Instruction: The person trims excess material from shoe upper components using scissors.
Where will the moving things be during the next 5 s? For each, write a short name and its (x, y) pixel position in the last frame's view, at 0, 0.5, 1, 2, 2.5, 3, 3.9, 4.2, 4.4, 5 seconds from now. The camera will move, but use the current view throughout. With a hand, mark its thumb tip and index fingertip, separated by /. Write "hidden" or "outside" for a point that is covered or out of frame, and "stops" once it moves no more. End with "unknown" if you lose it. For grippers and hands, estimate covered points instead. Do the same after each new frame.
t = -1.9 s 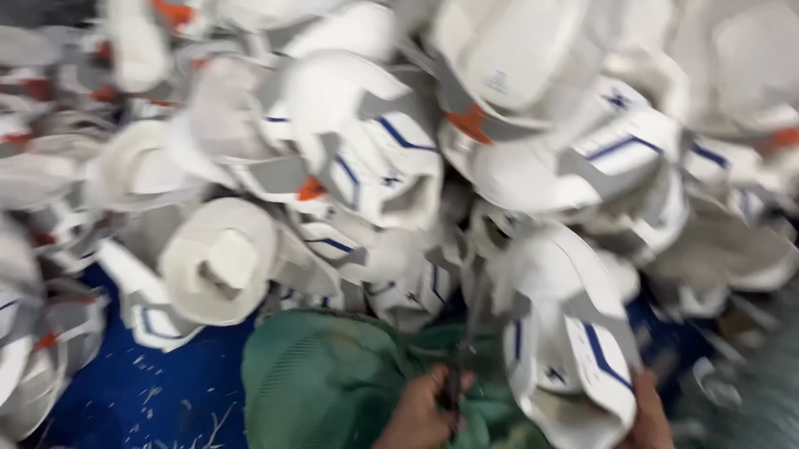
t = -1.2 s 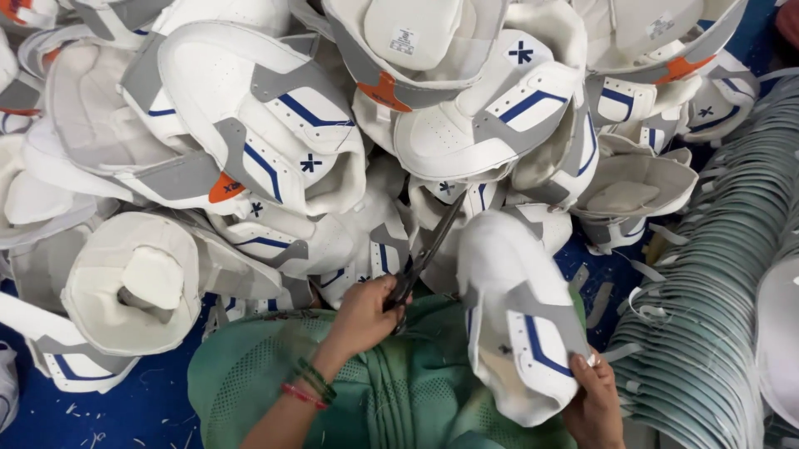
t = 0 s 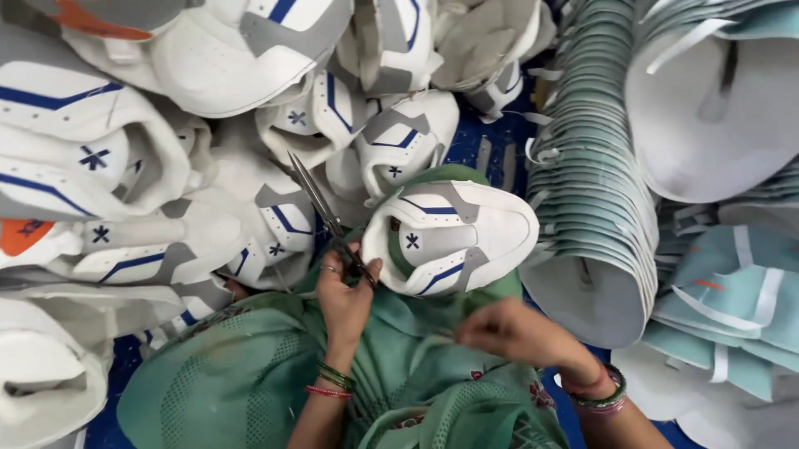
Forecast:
large metal scissors: (332, 224) (341, 253) (422, 312) (436, 304) (424, 318) (425, 313) (376, 304) (365, 301) (327, 301) (394, 211)
white shoe upper with blue stripes: (449, 237) (434, 229) (433, 227) (443, 226) (440, 226) (438, 226) (439, 230) (437, 230) (440, 225) (478, 192)
left hand: (379, 260)/(361, 246) (367, 288)/(363, 278) (417, 380)/(428, 364) (435, 366)/(440, 353) (397, 376)/(414, 368) (394, 367)/(411, 367) (388, 372)/(398, 348) (392, 365)/(397, 338) (389, 342)/(377, 314) (426, 247)/(408, 248)
right hand: (464, 331)/(453, 323) (464, 240)/(458, 223) (470, 237)/(466, 221) (521, 197)/(526, 193) (474, 235)/(477, 232) (476, 233)/(477, 233) (528, 191)/(524, 192) (451, 244)/(447, 226) (442, 252)/(441, 220) (562, 192)/(567, 178)

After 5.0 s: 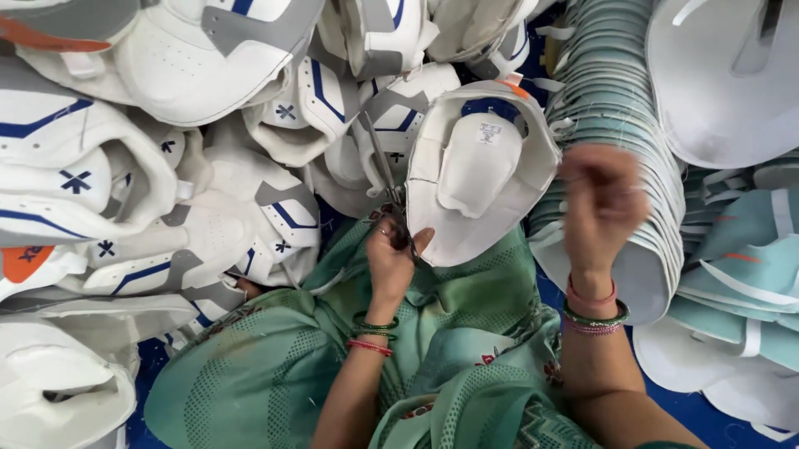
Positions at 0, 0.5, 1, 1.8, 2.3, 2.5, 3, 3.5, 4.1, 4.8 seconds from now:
large metal scissors: (393, 197) (382, 240) (385, 232) (387, 240) (396, 249) (395, 249) (391, 245) (396, 252) (353, 179) (257, 319)
white shoe upper with blue stripes: (481, 172) (477, 173) (479, 171) (478, 170) (474, 174) (473, 172) (477, 173) (473, 177) (472, 177) (391, 215)
left hand: (428, 233)/(410, 234) (350, 273)/(341, 247) (343, 259)/(342, 239) (345, 276)/(344, 253) (357, 285)/(353, 259) (359, 291)/(351, 261) (355, 292)/(346, 256) (353, 286)/(355, 265) (407, 201)/(389, 196) (322, 332)/(284, 308)
right hand: (567, 168)/(572, 152) (465, 188)/(456, 179) (480, 176)/(475, 180) (480, 182)/(476, 179) (472, 184)/(475, 184) (475, 185)/(474, 179) (466, 190)/(464, 186) (474, 182)/(472, 186) (543, 260)/(538, 240) (472, 176)/(400, 236)

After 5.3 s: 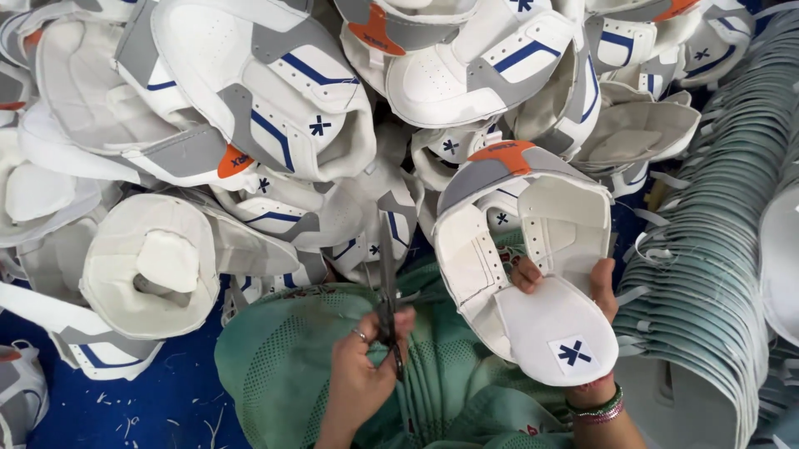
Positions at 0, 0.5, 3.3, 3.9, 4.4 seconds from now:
large metal scissors: (388, 303) (387, 301) (507, 252) (527, 321) (465, 282)
white shoe upper with blue stripes: (524, 259) (494, 263) hidden hidden hidden
white shoe upper with blue stripes: hidden hidden (667, 312) (638, 351) (535, 271)
left hand: (406, 341)/(405, 316) (380, 337)/(371, 310) (489, 325)/(500, 287) (555, 356)/(539, 332) (486, 314)/(474, 302)
right hand: (615, 258)/(524, 249) (576, 294)/(525, 255) (686, 411)/(664, 397) (702, 287)/(680, 271) (582, 301)/(589, 285)

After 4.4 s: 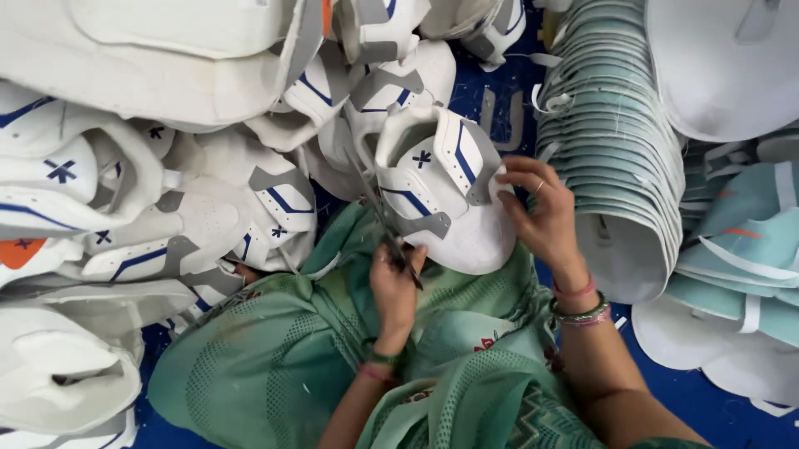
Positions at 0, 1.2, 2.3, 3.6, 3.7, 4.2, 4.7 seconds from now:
large metal scissors: (387, 227) (391, 249) (412, 252) (383, 188) (385, 188) (383, 226) (366, 229)
white shoe upper with blue stripes: (447, 187) (446, 181) (445, 180) (465, 158) (466, 159) stops
left hand: (419, 250)/(406, 241) (351, 285)/(346, 253) (374, 288)/(372, 264) (415, 216)/(399, 218) (416, 216)/(400, 215) (350, 259)/(339, 230) (335, 266)/(331, 241)
right hand: (500, 201)/(499, 182) (508, 204)/(511, 188) (494, 216)/(485, 213) (561, 147)/(564, 136) (518, 163)/(523, 149) (452, 176)/(448, 172) (462, 191)/(457, 178)

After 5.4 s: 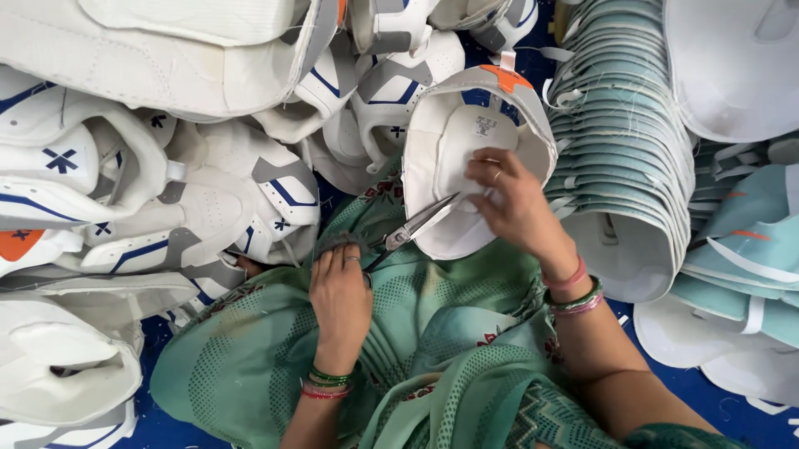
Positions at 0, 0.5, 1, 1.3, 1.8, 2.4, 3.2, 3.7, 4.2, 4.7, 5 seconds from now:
large metal scissors: (397, 237) (404, 249) (411, 254) (395, 259) (416, 259) (419, 257) (364, 219) (341, 161) (331, 272) (283, 300) (253, 324)
white shoe upper with blue stripes: (478, 160) (481, 162) (476, 159) (477, 159) (482, 156) (482, 158) (482, 156) (512, 141) (438, 159) (403, 248) outside
left hand: (358, 277)/(352, 245) (367, 295)/(360, 262) (379, 302)/(371, 272) (379, 311)/(368, 288) (393, 311)/(382, 289) (392, 306)/(383, 283) (399, 258)/(372, 240) (429, 184)/(408, 185) (318, 311)/(294, 290) (333, 313)/(308, 290) (198, 408)/(196, 379)
right hand: (474, 190)/(471, 177) (463, 191)/(468, 181) (478, 186)/(477, 174) (470, 206)/(469, 192) (477, 201)/(474, 185) (473, 190)/(475, 186) (468, 213)/(466, 209) (533, 261)/(531, 218) (530, 140)/(466, 122) (480, 245)/(450, 230) (368, 203)/(346, 166)

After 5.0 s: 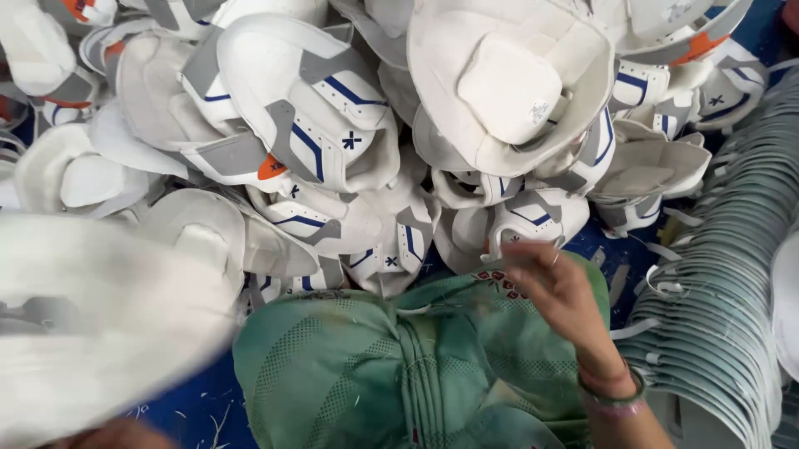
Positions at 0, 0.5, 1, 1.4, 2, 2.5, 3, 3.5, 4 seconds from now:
large metal scissors: (352, 319) (298, 326) (503, 375) (534, 382) (454, 333) (473, 284) (465, 352) (450, 314) (472, 322)
white shoe upper with blue stripes: (509, 81) (618, 183) (693, 316) (743, 272) (625, 426) (532, 268) (544, 288) stops
left hand: (300, 353)/(304, 331) (313, 341)/(321, 328) (518, 446)/(515, 405) outside (519, 393)/(490, 326) (508, 315)/(499, 296) (485, 371)/(479, 363) (445, 346)/(439, 315) (429, 340)/(440, 311)
right hand: (511, 278)/(506, 245) (625, 282)/(626, 257) outside outside (672, 413)/(689, 408) (646, 317)/(652, 301) (553, 335)/(560, 306) (544, 317)/(551, 314) (551, 315)/(560, 316)

